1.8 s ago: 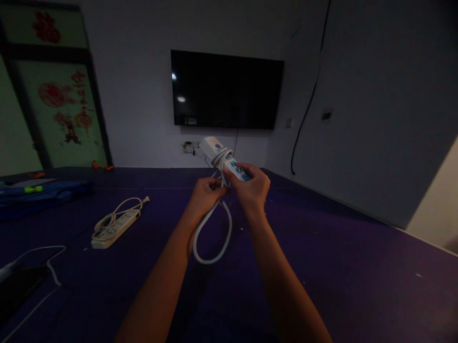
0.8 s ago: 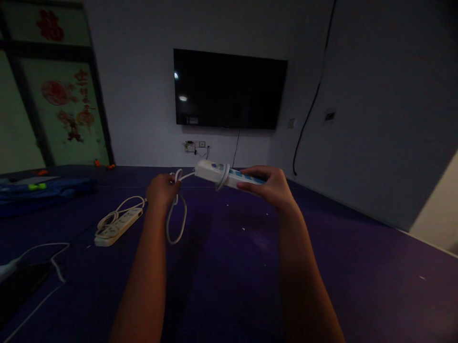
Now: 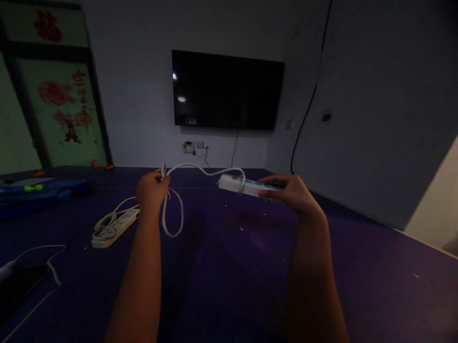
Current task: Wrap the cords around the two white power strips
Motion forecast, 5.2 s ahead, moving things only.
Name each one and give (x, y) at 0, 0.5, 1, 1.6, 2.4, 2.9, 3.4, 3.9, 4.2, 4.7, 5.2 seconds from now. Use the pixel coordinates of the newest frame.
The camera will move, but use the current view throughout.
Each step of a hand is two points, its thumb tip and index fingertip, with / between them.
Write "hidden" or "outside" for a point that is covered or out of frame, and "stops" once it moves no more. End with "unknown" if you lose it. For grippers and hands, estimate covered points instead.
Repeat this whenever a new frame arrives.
white power strip with blue sockets and cord: (250, 187) (266, 168) (282, 173) (254, 216) (269, 162) (283, 184) (279, 211) (262, 216) (260, 222) (261, 235) (254, 229)
left hand: (168, 177)/(165, 179) (172, 184)/(170, 185) (161, 184)/(159, 187) (159, 176)/(156, 178) unknown
right hand: (258, 193)/(259, 184) (275, 171)/(271, 174) (286, 176)/(294, 177) (265, 216)/(260, 208) (276, 161)/(275, 167) (285, 187)/(292, 190) (281, 206)/(282, 211) (261, 216)/(265, 216) unknown

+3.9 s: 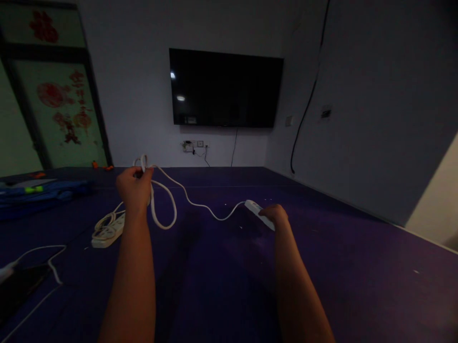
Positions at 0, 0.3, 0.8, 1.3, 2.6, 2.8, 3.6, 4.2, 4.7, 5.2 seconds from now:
white power strip with blue sockets and cord: (260, 214) (258, 220) (257, 233) (251, 228) (258, 231) hidden hidden (253, 231) stops
left hand: (151, 168)/(148, 174) (158, 164)/(156, 171) (179, 162)/(176, 168) (221, 184)/(216, 186) (132, 174)/(130, 170) unknown

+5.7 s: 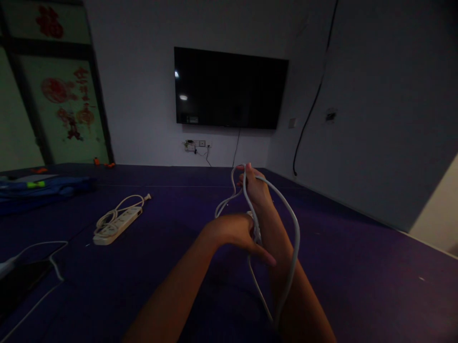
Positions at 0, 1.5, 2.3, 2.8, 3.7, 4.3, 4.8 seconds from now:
left hand: (273, 267)/(249, 250) (183, 160)/(187, 144) unknown
right hand: (246, 161)/(235, 170) (216, 218)/(217, 219) (239, 174)/(237, 173) (238, 168)/(241, 160) (238, 164)/(232, 162) (206, 222)/(204, 217) (215, 231)/(210, 228)

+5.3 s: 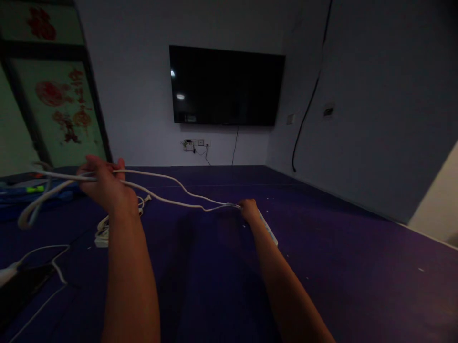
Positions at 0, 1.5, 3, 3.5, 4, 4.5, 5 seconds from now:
white power strip with blue sockets and cord: (268, 229) (289, 228) (291, 228) (285, 227) (285, 227) (286, 227) (289, 228)
left hand: (89, 158)/(95, 166) (101, 163)/(115, 171) unknown
right hand: (244, 210)/(237, 208) (260, 216)/(254, 210) (258, 217)/(252, 210) (181, 237)/(176, 215) (175, 206)/(186, 213) (213, 173)/(221, 184) (215, 184)/(216, 167)

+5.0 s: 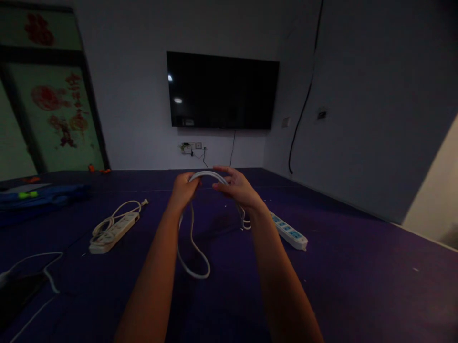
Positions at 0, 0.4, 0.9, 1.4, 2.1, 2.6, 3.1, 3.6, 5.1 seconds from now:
white power strip with blue sockets and cord: (285, 230) (286, 228) (284, 228) (282, 227) (281, 228) (274, 230) (267, 231) stops
left hand: (202, 176)/(200, 185) (180, 170)/(177, 177) (172, 162)/(176, 174) (231, 179)/(223, 183) (233, 193)/(227, 196) unknown
right hand: (212, 187)/(212, 171) (215, 183)/(218, 193) (206, 180)/(208, 191) (241, 165)/(237, 175) (227, 170)/(224, 175) (219, 216)/(223, 213) (206, 215)/(200, 201) (225, 210)/(218, 205) (214, 207)/(215, 212)

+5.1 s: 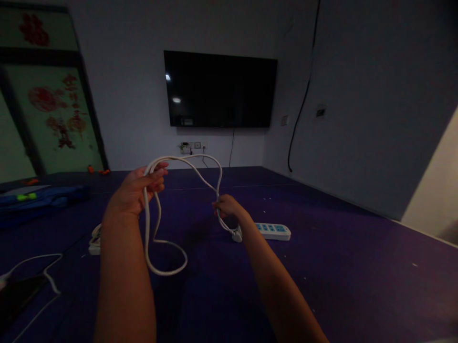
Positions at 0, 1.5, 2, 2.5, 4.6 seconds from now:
white power strip with blue sockets and cord: (266, 231) (268, 232) (253, 234) stops
left hand: (166, 172)/(166, 168) (193, 180)/(195, 183) unknown
right hand: (213, 206)/(214, 211) (234, 192)/(232, 198) (228, 194)/(228, 201) (221, 192)/(223, 199) unknown

